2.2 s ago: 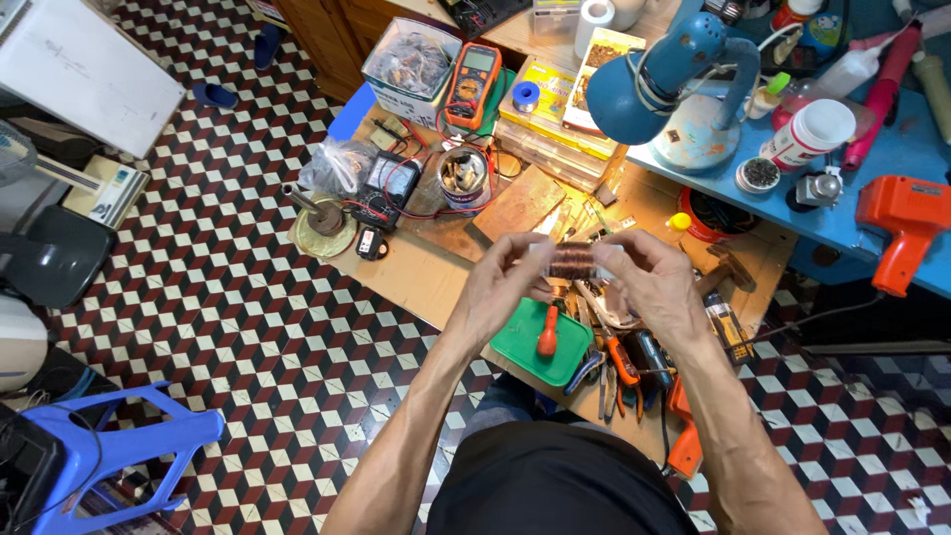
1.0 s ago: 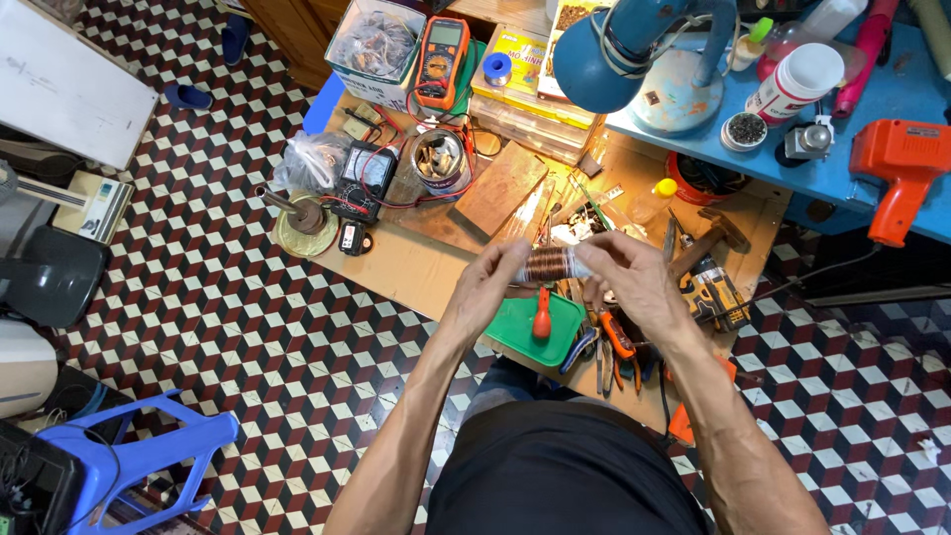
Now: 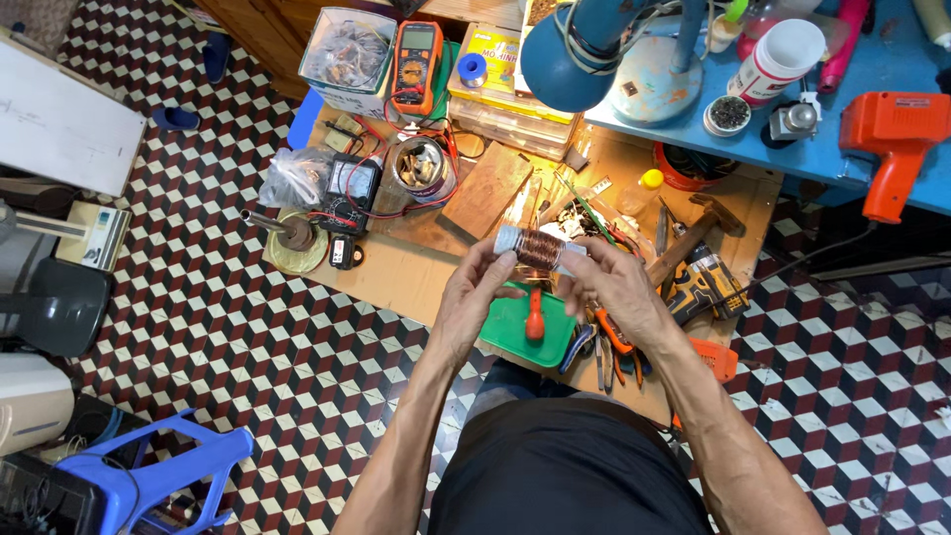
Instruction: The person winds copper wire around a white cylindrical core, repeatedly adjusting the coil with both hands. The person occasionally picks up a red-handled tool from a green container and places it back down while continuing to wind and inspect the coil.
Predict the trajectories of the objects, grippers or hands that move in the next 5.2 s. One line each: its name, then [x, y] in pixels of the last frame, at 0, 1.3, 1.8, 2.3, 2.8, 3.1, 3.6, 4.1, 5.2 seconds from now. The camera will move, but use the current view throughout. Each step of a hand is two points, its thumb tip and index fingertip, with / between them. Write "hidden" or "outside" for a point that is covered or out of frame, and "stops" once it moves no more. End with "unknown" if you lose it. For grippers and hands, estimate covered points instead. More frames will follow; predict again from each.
white cylindrical core wound with copper wire: [539, 250] [527, 261] [526, 258] [522, 254] [527, 251] [522, 248] [524, 243] [502, 238] [459, 249]
red-handled tool: [535, 315] [535, 315] [535, 315] [535, 315] [535, 315] [535, 315] [535, 315] [535, 315] [509, 347]
left hand: [508, 256]/[511, 237] [497, 255]/[505, 256] [495, 256]/[501, 245] [487, 252]/[498, 252] [496, 263]/[498, 245] [490, 257]/[493, 241] [500, 261]/[499, 233] [507, 239]/[509, 234] [445, 234]/[472, 245]
right hand: [568, 258]/[560, 266] [554, 252]/[552, 247] [553, 239]/[545, 238] [551, 257]/[545, 236] [554, 238]/[550, 244] [546, 237]/[547, 236] [549, 229]/[543, 221] [575, 232]/[563, 261] [499, 351]/[513, 357]

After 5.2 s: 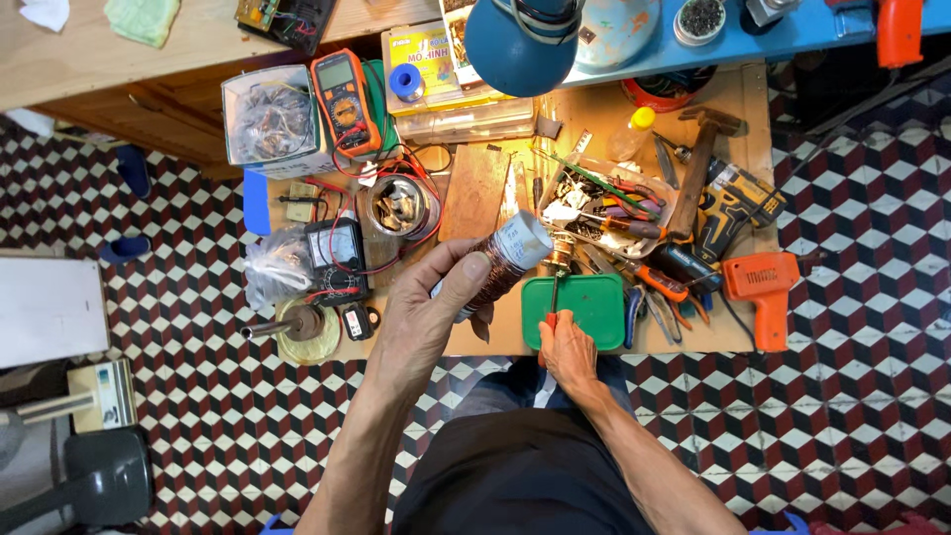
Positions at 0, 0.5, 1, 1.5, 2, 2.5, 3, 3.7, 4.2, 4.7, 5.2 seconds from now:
white cylindrical core wound with copper wire: [495, 267] [488, 282] [510, 256] [536, 245] [538, 234] [594, 207] [576, 196] [566, 189] [565, 198] [558, 203] [568, 190]
left hand: [477, 262]/[501, 254] [472, 280]/[495, 270] [501, 250]/[520, 252] [539, 233]/[537, 231] [520, 226]/[530, 220] [551, 208]/[550, 197] [556, 236]/[527, 196] [535, 229]/[518, 195] [549, 240]/[522, 200] [525, 225]/[522, 205] [544, 232]/[522, 201]
right hand: [541, 324]/[557, 323] [542, 332]/[557, 328] [551, 301]/[567, 301] [588, 269]/[590, 280] [578, 225]/[575, 197] [628, 183]/[620, 160] [599, 163]/[585, 154] [591, 162]/[574, 148] [584, 150]/[567, 156] [593, 184]/[565, 169] [591, 155]/[574, 151]

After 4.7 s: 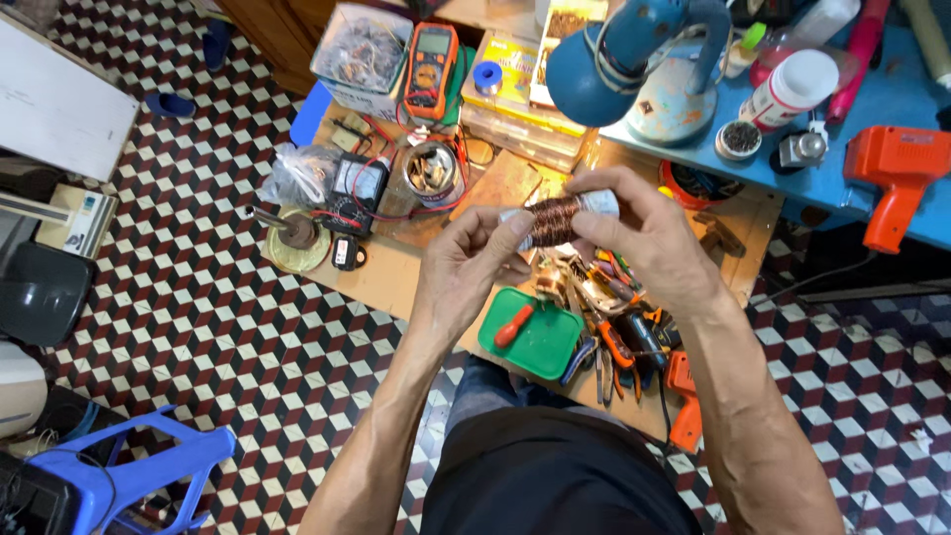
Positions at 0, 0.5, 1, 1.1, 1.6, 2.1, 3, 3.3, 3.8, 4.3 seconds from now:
left hand: [522, 222]/[529, 214] [533, 230]/[530, 206] [530, 224]/[535, 212] [522, 216]/[527, 213] [531, 234]/[525, 204] [523, 224]/[526, 216] [532, 224]/[532, 224] [538, 231]/[533, 216] [536, 228]/[532, 201] [547, 253]/[533, 204]
right hand: [587, 212]/[574, 196] [597, 193]/[588, 190] [604, 195]/[586, 188] [596, 205]/[585, 188] [592, 190]/[581, 195] [591, 202]/[577, 204] [590, 224]/[582, 195] [607, 214]/[586, 199] [598, 208]/[594, 185] [599, 194]/[584, 200]

